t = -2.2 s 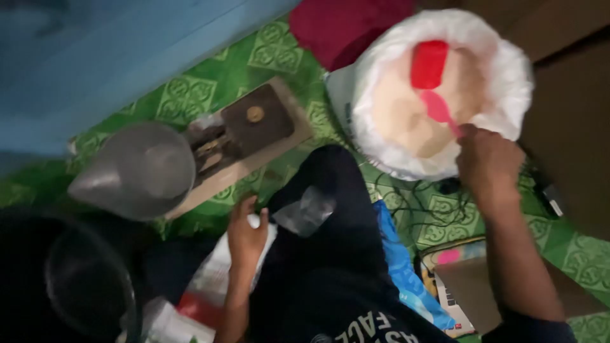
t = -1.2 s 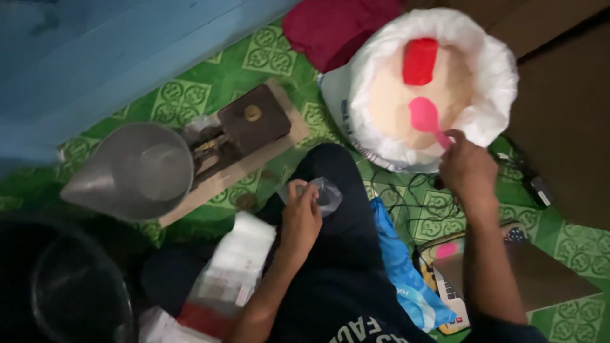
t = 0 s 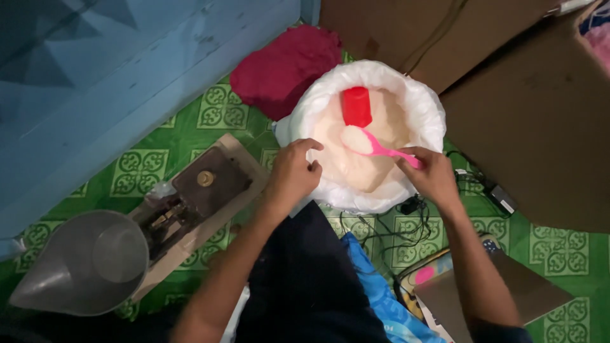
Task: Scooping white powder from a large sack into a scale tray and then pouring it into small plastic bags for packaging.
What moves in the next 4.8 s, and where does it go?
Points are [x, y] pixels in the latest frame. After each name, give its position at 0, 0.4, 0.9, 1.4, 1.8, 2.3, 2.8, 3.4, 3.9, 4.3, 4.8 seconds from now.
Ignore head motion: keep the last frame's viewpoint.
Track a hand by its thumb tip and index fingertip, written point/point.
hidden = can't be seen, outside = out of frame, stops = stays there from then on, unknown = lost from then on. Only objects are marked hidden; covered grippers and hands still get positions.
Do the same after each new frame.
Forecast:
pink plastic spoon: [376, 148] [394, 141] [380, 146] [378, 144] [369, 141] [342, 157] [364, 143] [357, 156] [355, 145] [384, 142] [397, 141]
small clear plastic bag: [307, 186] [303, 190] [309, 188] [309, 190] [312, 190] [313, 194] [314, 196] [309, 178] [315, 179] [313, 186] [315, 186]
left hand: [316, 164]/[321, 150] [317, 156]/[324, 137] [333, 160]/[335, 138] [334, 159]/[336, 133] [336, 161]/[339, 132] [329, 162]/[329, 134] [325, 169]/[325, 140] [307, 181]/[307, 155] [321, 172]/[324, 144] [325, 154]/[327, 130] [336, 155]/[337, 129]
right hand: [398, 162]/[397, 154] [423, 153]/[426, 140] [413, 149]/[417, 137] [404, 148]/[402, 134] [396, 136]/[391, 128] [359, 153]/[367, 149] [390, 147]/[398, 132] [367, 179]/[368, 166] [361, 160]/[368, 151] [403, 156]/[407, 149] [425, 147]/[438, 139]

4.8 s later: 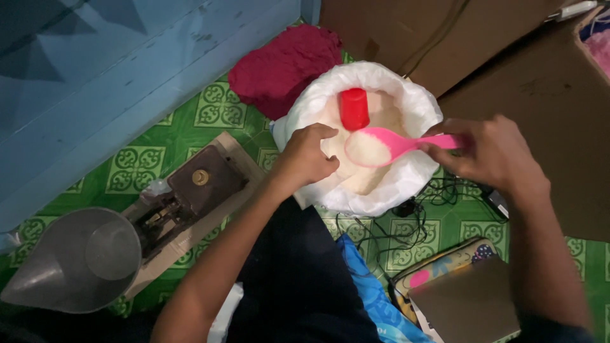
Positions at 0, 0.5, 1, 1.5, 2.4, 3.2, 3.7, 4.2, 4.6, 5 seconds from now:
pink plastic spoon: [395, 145] [376, 147] [336, 158] [386, 133] [355, 147] [386, 146] [371, 147] [334, 154] [338, 155] [383, 139]
small clear plastic bag: [312, 188] [310, 190] [308, 194] [306, 196] [310, 187] [308, 189] [306, 189] [304, 191] [298, 194] [302, 190]
left hand: [333, 158]/[335, 131] [337, 162]/[341, 135] [332, 164]/[332, 133] [322, 168]/[323, 137] [317, 166]/[318, 138] [327, 161]/[327, 133] [327, 163]/[331, 135] [326, 163]/[328, 132] [317, 167]/[317, 134] [310, 166]/[311, 136]
right hand: [423, 152]/[437, 144] [397, 151]/[425, 147] [363, 162]/[372, 168] [425, 146]/[437, 135] [362, 165]/[366, 156] [415, 151]/[419, 141] [395, 150]/[410, 147] [356, 162]/[361, 158] [363, 168]/[374, 165] [406, 155]/[412, 146]

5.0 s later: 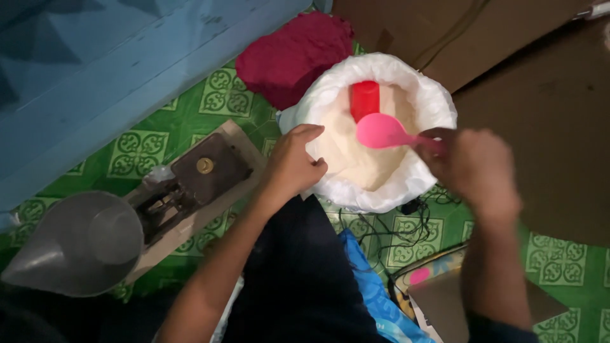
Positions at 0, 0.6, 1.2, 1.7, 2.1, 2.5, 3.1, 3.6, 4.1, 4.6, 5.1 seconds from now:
pink plastic spoon: [398, 136] [354, 144] [393, 145] [383, 145] [363, 144] [331, 154] [385, 136] [363, 144] [377, 154] stops
small clear plastic bag: [311, 185] [311, 183] [309, 185] [310, 185] [310, 186] [308, 185] [305, 172] [293, 170] [261, 189] [156, 230] [79, 239]
left hand: [320, 161]/[322, 129] [325, 159]/[328, 128] [329, 156]/[332, 127] [333, 158]/[336, 127] [333, 158]/[338, 129] [324, 158]/[328, 125] [307, 165]/[313, 132] [290, 185]/[293, 143] [232, 229]/[230, 186] [59, 309]/[79, 287] outside
right hand: [421, 154]/[427, 145] [362, 161]/[364, 151] [422, 161]/[423, 152] [414, 151]/[415, 134] [390, 150]/[397, 139] [359, 165]/[367, 170] [409, 139]/[421, 138] [366, 162]/[368, 163] [259, 194]/[263, 172] [108, 240]/[117, 231] [0, 282]/[8, 266]

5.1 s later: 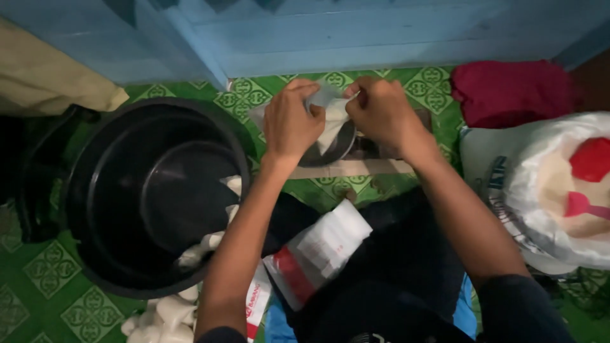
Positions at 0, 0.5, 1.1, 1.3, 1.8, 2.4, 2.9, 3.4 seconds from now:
small clear plastic bag: [331, 117] [338, 120] [359, 121] [355, 125] [359, 117] [354, 115] [337, 126] [337, 126]
left hand: [315, 107]/[319, 90] [326, 124]/[333, 106] [359, 128]/[355, 109] [357, 128]/[355, 111] [350, 128]/[356, 121] [361, 109]/[357, 99] [415, 122]/[419, 95] [574, 170]/[583, 146]
right hand: [349, 103]/[350, 97] [358, 113]/[353, 109] [359, 124]/[362, 105] [362, 107]/[359, 104] [368, 137]/[369, 119] [376, 123]/[370, 117] [430, 133]/[418, 123] [578, 166]/[574, 168]

